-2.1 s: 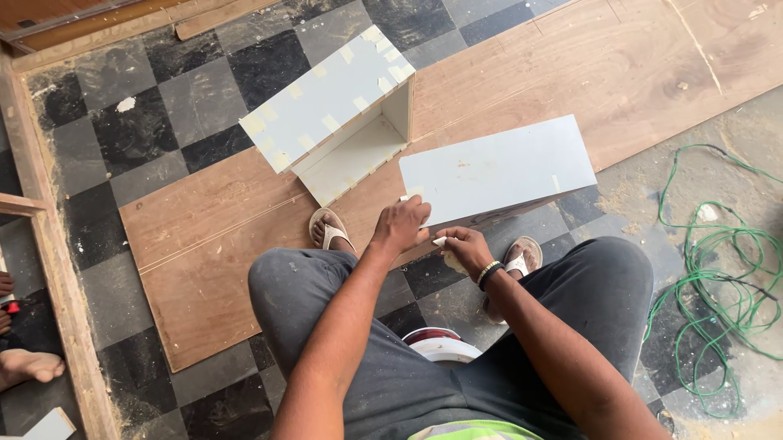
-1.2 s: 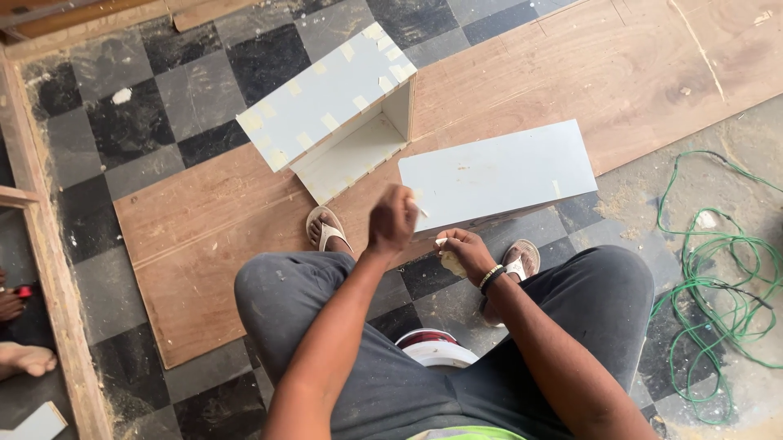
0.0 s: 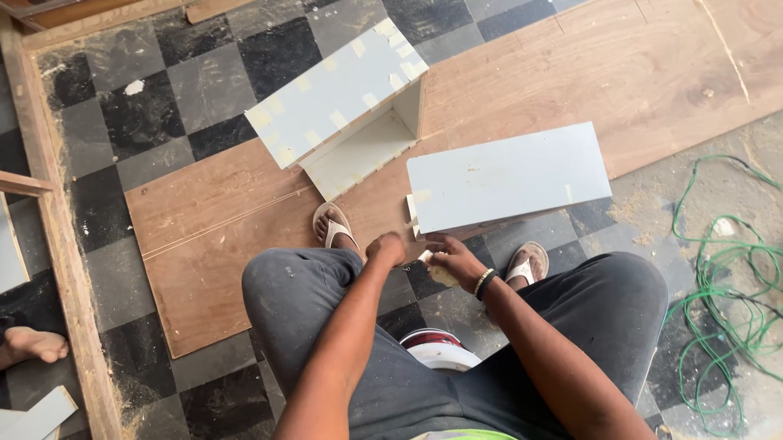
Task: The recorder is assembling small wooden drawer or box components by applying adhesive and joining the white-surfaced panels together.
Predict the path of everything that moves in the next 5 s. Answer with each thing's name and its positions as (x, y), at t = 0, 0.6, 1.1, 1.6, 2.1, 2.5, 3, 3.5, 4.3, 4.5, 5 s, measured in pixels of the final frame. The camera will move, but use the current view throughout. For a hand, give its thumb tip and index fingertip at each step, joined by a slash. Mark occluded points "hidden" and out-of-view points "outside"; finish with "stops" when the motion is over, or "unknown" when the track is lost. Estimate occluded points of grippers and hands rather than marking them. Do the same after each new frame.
crumpled wad of masking tape: (439, 271) (438, 275) (441, 278) (441, 277) (459, 262) (452, 265) (454, 264) (461, 267) (458, 270) stops
left hand: (403, 244)/(399, 241) (416, 228)/(421, 222) (411, 220)/(411, 218) (422, 259)/(423, 254) (426, 214)/(426, 195) (423, 206)/(429, 189) (426, 206)/(428, 187) (426, 207)/(426, 197) (424, 194)/(425, 193) (421, 198)/(421, 192) (407, 194)/(404, 190)
right hand: (428, 259)/(429, 246) (426, 266)/(419, 251) (430, 267)/(424, 254) (430, 264)/(419, 247) (445, 247)/(441, 248) (440, 252)/(434, 250) (440, 249)/(435, 248) (446, 252)/(441, 249) (442, 252)/(439, 254) stops

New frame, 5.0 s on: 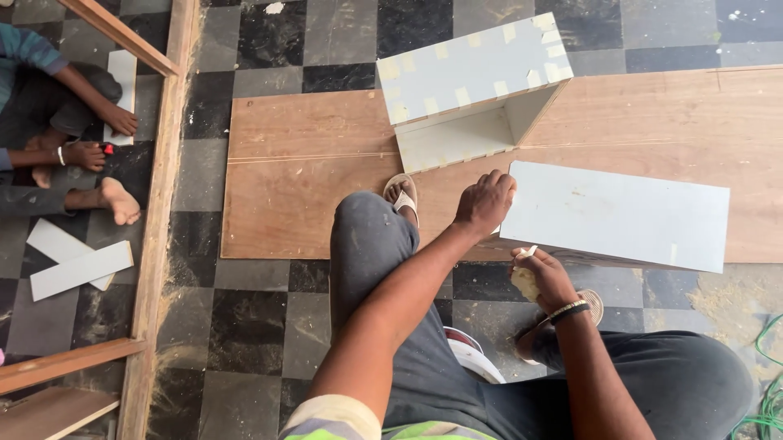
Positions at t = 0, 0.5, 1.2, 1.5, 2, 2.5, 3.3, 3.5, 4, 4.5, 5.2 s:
crumpled wad of masking tape: (525, 280) (522, 282) (525, 282) (526, 285) (560, 264) (530, 209) (520, 220) stops
left hand: (511, 192)/(509, 187) (517, 200)/(515, 201) (484, 196)/(480, 202) (453, 190)/(450, 194) (594, 299)/(582, 240) (545, 211)/(527, 201) (532, 224)/(515, 213) (532, 223)/(514, 212) (533, 225)/(514, 213) stops
right hand: (519, 258)/(513, 254) (515, 262)/(509, 260) (516, 262)/(511, 258) (517, 263)/(513, 256) (574, 245)/(556, 225) (640, 270)/(635, 264) (642, 260)/(648, 259) (642, 262)/(646, 260) (640, 264)/(644, 262) (641, 265)/(648, 259) (664, 261)/(654, 268)

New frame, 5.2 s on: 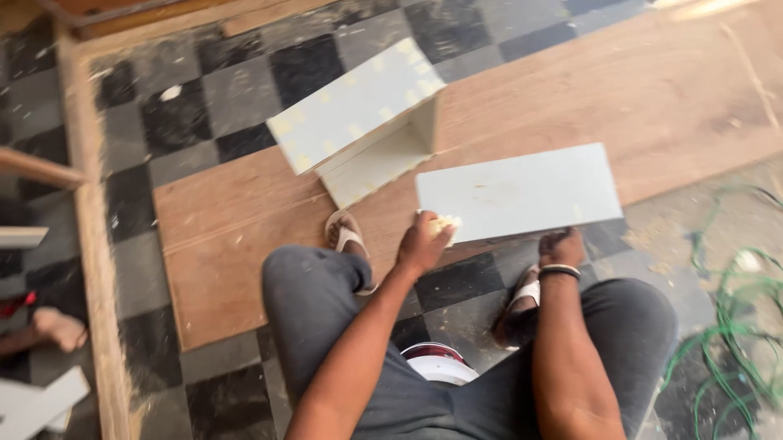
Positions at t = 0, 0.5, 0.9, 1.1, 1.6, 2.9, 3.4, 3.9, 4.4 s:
crumpled wad of masking tape: (442, 226) (438, 225) (410, 203) (406, 207) (407, 207) (398, 205) (402, 208) (419, 218) (436, 250)
left hand: (452, 228)/(436, 220) (452, 227)/(435, 220) (424, 198)/(407, 196) (420, 202)/(404, 199) (420, 202)/(403, 199) (411, 199)/(393, 198) (417, 203)/(398, 199) (436, 217)/(419, 210) (410, 219)/(446, 224)
right hand: (574, 221)/(569, 230) (542, 210)/(541, 212) (433, 240)/(441, 237) (428, 243)/(432, 218) (427, 246)/(431, 212) (420, 257)/(427, 215) (422, 254)/(429, 211) (456, 229)/(455, 206) (438, 247)/(435, 239)

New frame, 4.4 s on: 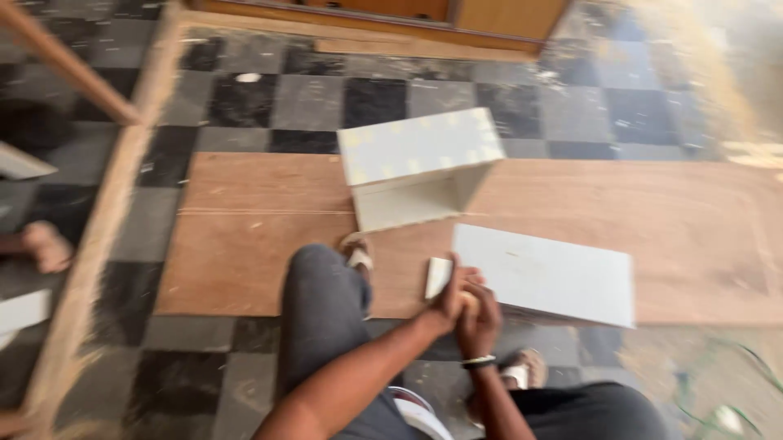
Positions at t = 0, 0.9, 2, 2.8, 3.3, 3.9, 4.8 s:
white laminated drawer box: (544, 277) (540, 275) (512, 291) (577, 295) (566, 299) (546, 304) (548, 300)
crumpled wad of masking tape: (467, 297) (605, 303) (606, 340) (608, 326) hidden hidden (667, 323)
left hand: (451, 260)/(481, 275) (471, 262)/(464, 265) (578, 275)/(557, 272) (475, 301)/(489, 296) (491, 364)/(499, 339) (527, 340)/(528, 261) (423, 287)/(430, 305)
right hand: (474, 294)/(472, 286) (615, 268)/(599, 278) (610, 306)/(602, 289) (625, 292)/(611, 311) (587, 311)/(605, 322) (546, 342)/(561, 334) (636, 305)/(638, 306)

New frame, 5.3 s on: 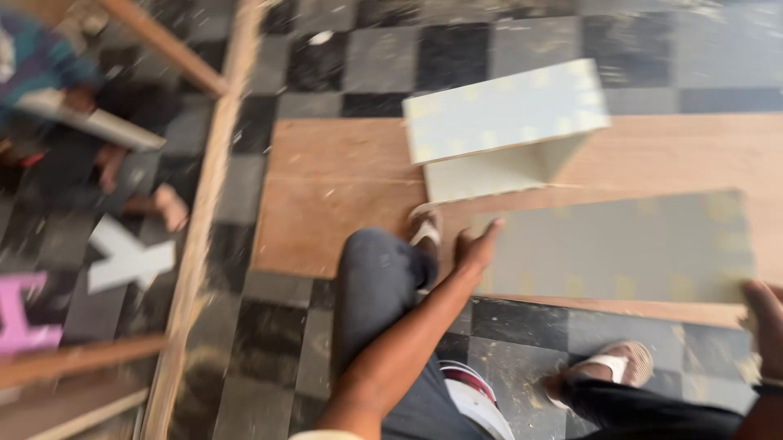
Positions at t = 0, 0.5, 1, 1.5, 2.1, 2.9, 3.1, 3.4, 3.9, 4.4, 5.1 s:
white laminated drawer box: (612, 251) (625, 243) (625, 238) (616, 245) (625, 243) (626, 249) (626, 249) (626, 249) (630, 244) (620, 235) (624, 238)
crumpled wad of masking tape: (749, 318) (739, 316) (709, 287) hidden hidden hidden hidden hidden (560, 316) (547, 317) (548, 319)
left hand: (502, 222)/(486, 239) (535, 233)/(518, 223) (520, 237)/(513, 235) (514, 255)/(527, 221) (526, 239)/(532, 226) (506, 271)/(500, 270) (506, 292)/(499, 277) (519, 330)/(526, 314) (532, 230)/(520, 202) (511, 227)/(514, 193) (518, 255)/(525, 234)
right hand: (746, 283)/(728, 295) (722, 258)/(709, 266) (731, 264)/(720, 271) (645, 316)/(650, 315) (615, 304)/(619, 305) (582, 312)/(588, 306) (563, 318)/(572, 303) (531, 338)/(543, 276) (547, 306)/(558, 315) (533, 310)/(545, 315) (535, 312)/(550, 317)

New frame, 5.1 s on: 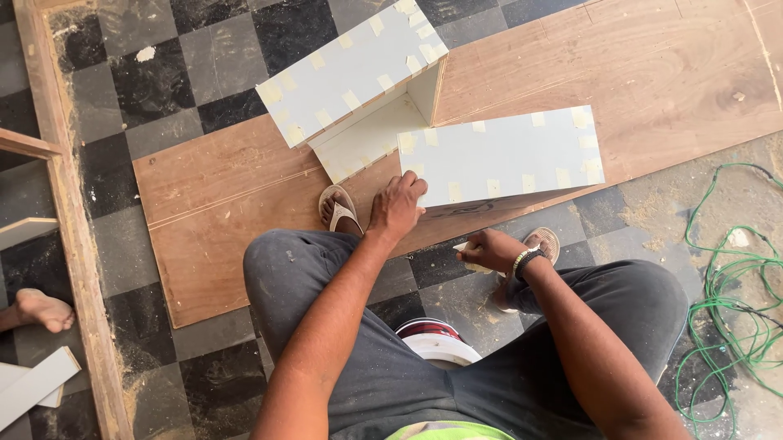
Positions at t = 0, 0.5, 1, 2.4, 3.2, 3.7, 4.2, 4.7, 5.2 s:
white laminated drawer box: (500, 161) (503, 164) (503, 164) (510, 157) (510, 157) (510, 157) (510, 157) (518, 168) (520, 168)
crumpled wad of masking tape: (472, 259) (465, 241) (478, 227) (475, 226) (491, 239) (459, 200) (467, 216) (429, 194) (433, 190)
left hand: (424, 213)/(422, 192) (426, 213)/(422, 193) (423, 199)/(424, 194) (465, 217)/(463, 213) (496, 229)/(493, 227) (439, 174)/(450, 187) (476, 192)/(481, 197) (411, 162)/(430, 169) (449, 173)/(443, 171)
right hand: (458, 258)/(474, 257) (456, 239)/(462, 244) (470, 221)/(472, 222) (495, 194)/(458, 216) (518, 191)/(471, 209) (473, 196)/(478, 189) (492, 197)/(468, 211) (474, 205)/(488, 184) (476, 214)/(483, 195)

